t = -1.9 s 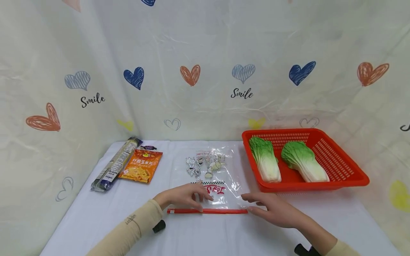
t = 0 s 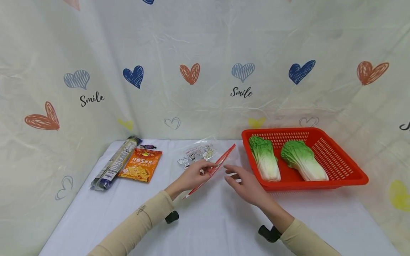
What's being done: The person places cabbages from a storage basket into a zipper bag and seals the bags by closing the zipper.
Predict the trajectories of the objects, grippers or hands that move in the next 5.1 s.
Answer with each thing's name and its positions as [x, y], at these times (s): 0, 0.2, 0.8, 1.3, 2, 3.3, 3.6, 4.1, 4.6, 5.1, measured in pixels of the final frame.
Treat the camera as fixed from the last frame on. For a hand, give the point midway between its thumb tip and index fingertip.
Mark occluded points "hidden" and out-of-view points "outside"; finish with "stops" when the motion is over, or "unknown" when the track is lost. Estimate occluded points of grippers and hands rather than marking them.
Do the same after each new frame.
clear zipper bag with red zip: [201, 162] [202, 162] [206, 162] [214, 153] [204, 161] [214, 152] [214, 148] [211, 150] [207, 150] [206, 150]
left hand: [219, 171] [221, 170] [217, 158] [213, 145] [215, 157] [214, 144] [212, 137] [218, 141] [219, 143] [220, 144]
right hand: [229, 173] [230, 164] [231, 166] [235, 159] [232, 156] [235, 148] [234, 146] [236, 141] [274, 124] [273, 136]

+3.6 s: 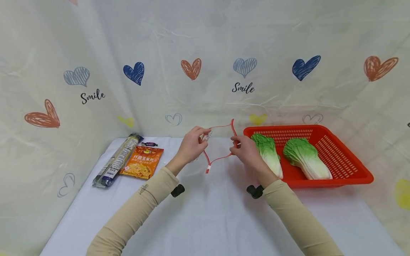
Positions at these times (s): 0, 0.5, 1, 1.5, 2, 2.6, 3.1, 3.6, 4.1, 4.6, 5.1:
clear zipper bag with red zip: [216, 146] [213, 148] [208, 148] [207, 148] [208, 147] [209, 147] [209, 148] [210, 149] [209, 149] [209, 147] [214, 145]
slender napa cabbage: [268, 156] [268, 156] [268, 156] [268, 156] [266, 156] [266, 155] [270, 147] [254, 127] [237, 134] [241, 147] [235, 149]
left hand: [214, 136] [219, 139] [220, 141] [221, 142] [221, 144] [222, 144] [223, 144] [224, 144] [224, 144] [217, 139] [226, 142]
right hand: [236, 144] [237, 139] [277, 122] [276, 134] [270, 150] [269, 153] [275, 140] [267, 119] [250, 124] [247, 138] [235, 141]

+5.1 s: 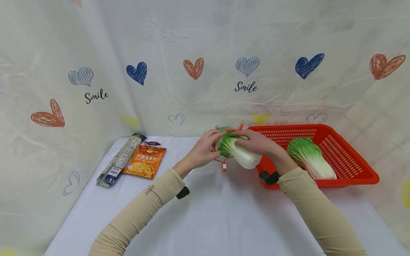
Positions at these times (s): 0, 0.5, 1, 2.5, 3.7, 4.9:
clear zipper bag with red zip: [217, 144] [214, 146] [210, 148] [193, 135] [195, 125] [191, 134]
slender napa cabbage: [237, 148] [227, 148] [223, 150] [216, 135] [214, 125] [207, 130]
left hand: [228, 142] [224, 135] [221, 133] [235, 151] [229, 144] [234, 154]
right hand: [237, 140] [234, 143] [235, 150] [232, 141] [237, 133] [231, 131]

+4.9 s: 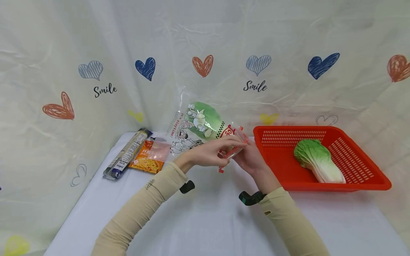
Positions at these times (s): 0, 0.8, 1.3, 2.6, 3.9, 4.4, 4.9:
clear zipper bag with red zip: [199, 132] [215, 142] [218, 145] [220, 140] [233, 140] [232, 136] [226, 129]
slender napa cabbage: [215, 128] [220, 140] [222, 142] [218, 146] [231, 152] [227, 148] [220, 136]
left hand: [242, 153] [228, 138] [232, 139] [215, 118] [230, 152] [225, 142] [202, 109]
right hand: [239, 130] [236, 137] [235, 136] [256, 115] [263, 107] [261, 108] [267, 108]

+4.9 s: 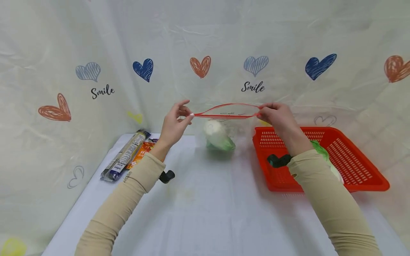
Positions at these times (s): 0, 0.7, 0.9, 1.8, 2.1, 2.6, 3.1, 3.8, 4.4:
clear zipper bag with red zip: [224, 129] [222, 130] [223, 131] [221, 154] [225, 155] [218, 148] [218, 146] [224, 137] [218, 126]
slender napa cabbage: [218, 137] [215, 141] [216, 143] [211, 157] [216, 161] [209, 155] [209, 155] [219, 150] [206, 130]
left hand: [200, 110] [193, 106] [194, 106] [226, 141] [239, 151] [223, 131] [222, 129] [213, 114] [209, 112]
right hand: [265, 108] [261, 104] [261, 104] [246, 123] [245, 121] [246, 122] [241, 142] [260, 127] [245, 116]

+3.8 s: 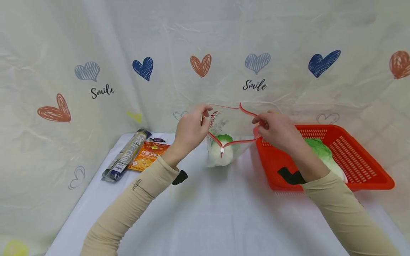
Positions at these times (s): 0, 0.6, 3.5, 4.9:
clear zipper bag with red zip: [226, 137] [219, 126] [216, 149] [211, 148]
slender napa cabbage: [220, 150] [207, 129] [204, 160] [203, 159]
broad leafy napa cabbage: [322, 161] [322, 161] hidden [247, 147]
left hand: [214, 114] [210, 111] [222, 132] [220, 130]
right hand: [262, 127] [247, 115] unknown

